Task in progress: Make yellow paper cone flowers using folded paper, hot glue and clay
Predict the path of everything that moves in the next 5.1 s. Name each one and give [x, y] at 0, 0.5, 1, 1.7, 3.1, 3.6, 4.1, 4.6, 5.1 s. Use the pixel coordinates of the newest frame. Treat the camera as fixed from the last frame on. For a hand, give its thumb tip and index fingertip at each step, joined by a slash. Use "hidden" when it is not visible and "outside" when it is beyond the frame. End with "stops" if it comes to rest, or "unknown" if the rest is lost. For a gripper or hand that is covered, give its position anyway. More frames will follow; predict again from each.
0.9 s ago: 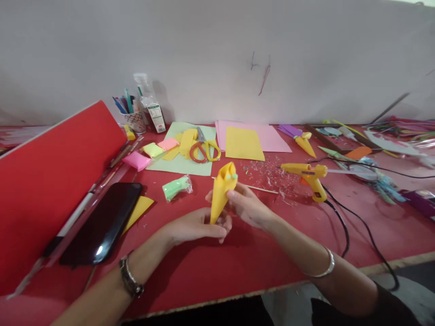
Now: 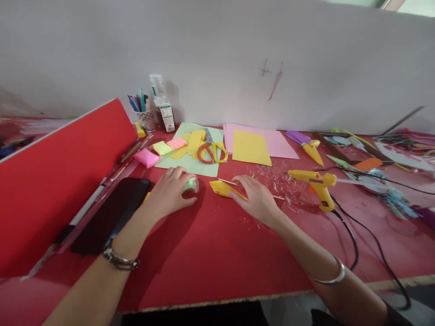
yellow paper cone flower: [226, 190] [225, 188] [225, 188] [225, 188] [225, 188] [225, 188] [225, 188] [227, 188] [226, 179]
green clay packet: [190, 185] [204, 194] [215, 201] [217, 213] [193, 185] [190, 185] [185, 188] [178, 192] [178, 192]
left hand: [193, 194]/[193, 180] [212, 193]/[210, 182] [217, 195]/[219, 178] [216, 198]/[226, 185] [196, 184]/[197, 174] [190, 185]/[190, 174] [196, 189]/[193, 173] [207, 189]/[204, 178] [221, 196]/[214, 198]
right hand: [230, 192]/[231, 184] [224, 204]/[215, 202] [221, 204]/[214, 204] [219, 210]/[217, 213] [229, 196]/[225, 193] [236, 186]/[233, 186] [233, 189]/[228, 184] [231, 193]/[228, 188] [235, 184]/[229, 180]

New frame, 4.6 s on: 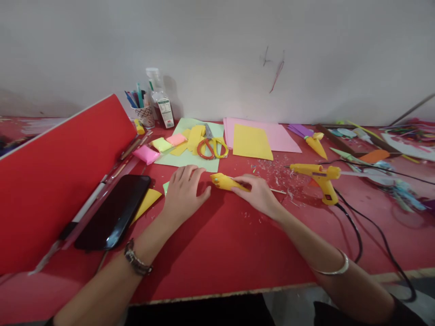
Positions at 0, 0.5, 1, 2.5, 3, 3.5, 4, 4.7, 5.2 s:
yellow paper cone flower: [226, 183] [225, 173] [208, 182] [218, 192] [220, 193] [222, 195] stops
left hand: [207, 185]/[204, 173] [221, 191]/[214, 193] [222, 188]/[220, 194] [227, 199]/[222, 202] [229, 202]/[224, 204] [230, 204]/[226, 206] [232, 206]/[228, 207] [226, 207]/[227, 203] [226, 207]/[229, 202]
right hand: [232, 188]/[228, 183] [235, 179]/[229, 175] [220, 200]/[215, 193] [235, 183]/[232, 179] [235, 185]/[232, 182] [233, 188]/[226, 183] [231, 189]/[225, 185] [231, 191]/[233, 188] [232, 191]/[232, 193]

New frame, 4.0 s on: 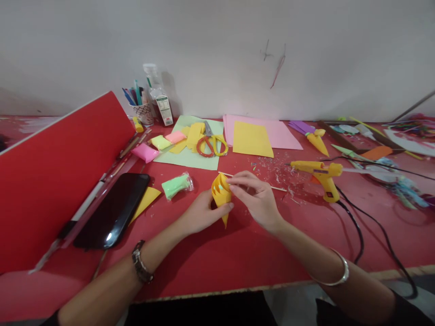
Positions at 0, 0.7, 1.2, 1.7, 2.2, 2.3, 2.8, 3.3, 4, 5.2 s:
yellow paper cone flower: [222, 194] [220, 194] [220, 195] [220, 196] [218, 196] [219, 196] [229, 189] [234, 187] [236, 192] [236, 192]
green clay packet: [177, 186] [177, 186] [177, 186] [177, 186] [177, 186] [177, 186] [177, 186] [182, 182] [208, 187] [202, 180]
left hand: [232, 204]/[228, 205] [226, 205]/[227, 201] [225, 205]/[228, 200] [224, 207]/[225, 204] [226, 205]/[223, 205] [226, 204]/[223, 203] [227, 204]/[221, 196] [193, 184]/[181, 174] [217, 192]/[209, 179] [209, 183]/[201, 173]
right hand: [230, 187]/[225, 183] [231, 189]/[233, 186] [231, 189]/[231, 191] [230, 191]/[233, 195] [232, 199]/[233, 191] [227, 205]/[231, 188] [224, 200]/[226, 186] [231, 194]/[233, 186] [225, 193]/[215, 190] [237, 179]/[233, 177]

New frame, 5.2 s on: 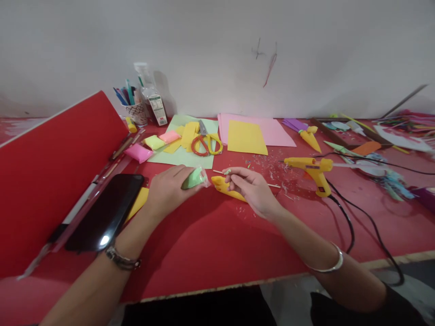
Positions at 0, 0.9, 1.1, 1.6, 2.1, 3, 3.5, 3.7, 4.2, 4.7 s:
yellow paper cone flower: [227, 188] [227, 188] [227, 188] [227, 188] [227, 188] [226, 185] [230, 182] [225, 184] [216, 189] [210, 183]
green clay packet: [195, 178] [190, 175] stops
left hand: [203, 182]/[195, 171] [194, 178]/[189, 170] [194, 178]/[188, 169] [190, 178]/[181, 175] [188, 178]/[182, 173] [188, 179]/[182, 174] [199, 178]/[198, 172] [223, 196]/[224, 192] [227, 198]/[227, 186] [211, 191]/[208, 182]
right hand: [230, 176]/[227, 174] [233, 173]/[228, 169] [237, 167]/[236, 177] [237, 168]/[233, 171] [237, 167]/[234, 168] [220, 196]/[218, 199] [237, 171]/[235, 175] [225, 182]/[224, 185] [222, 189]/[219, 195] [231, 177]/[231, 185]

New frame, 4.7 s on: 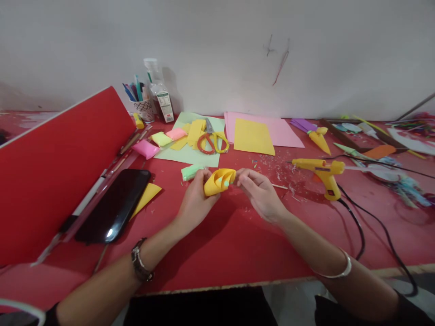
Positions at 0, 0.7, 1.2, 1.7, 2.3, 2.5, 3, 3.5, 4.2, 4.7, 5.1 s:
yellow paper cone flower: [218, 182] [212, 179] [218, 189] [220, 191] [221, 192] [221, 192] [222, 194] [222, 194] [218, 193] [239, 192] [242, 191]
left hand: [218, 190]/[214, 180] [227, 194]/[221, 193] [232, 208]/[225, 207] [233, 212]/[228, 209] [233, 214]/[228, 212] [232, 215]/[228, 214] [232, 216]/[227, 216] [232, 214]/[227, 215] [234, 220]/[231, 219] [229, 226]/[229, 221] [199, 176]/[194, 172]
right hand: [240, 176]/[239, 185] [236, 182]/[237, 181] [236, 180]/[236, 176] [233, 185]/[234, 185] [235, 184]/[234, 183] [234, 184]/[233, 187] [232, 186]/[234, 190] [232, 186]/[233, 189] [236, 188]/[230, 175] [227, 202]/[225, 181] [230, 190]/[236, 168]

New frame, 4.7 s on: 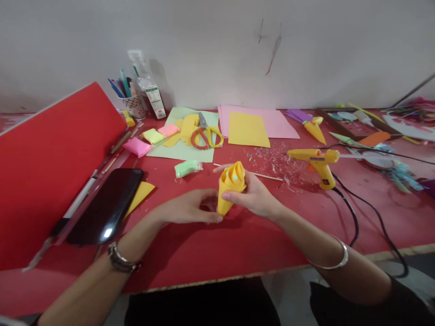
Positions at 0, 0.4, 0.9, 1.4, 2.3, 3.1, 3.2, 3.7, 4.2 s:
green clay packet: [188, 168] [189, 168] [192, 171] [206, 182] [210, 182] [190, 168] [189, 168] stops
left hand: [223, 220]/[224, 215] [192, 171]/[187, 168] [195, 174]/[190, 169] [210, 186]/[208, 175] [214, 183]/[209, 178] [191, 171]/[188, 165] [192, 171]/[187, 164] [189, 168]/[184, 160] [189, 170]/[184, 164]
right hand: [219, 197]/[217, 175] [224, 185]/[230, 162] [228, 174]/[231, 157] [221, 183]/[215, 183] [223, 185]/[222, 188] [234, 169]/[236, 164] [233, 168]/[232, 163] [232, 169]/[231, 168] [229, 174]/[236, 177]

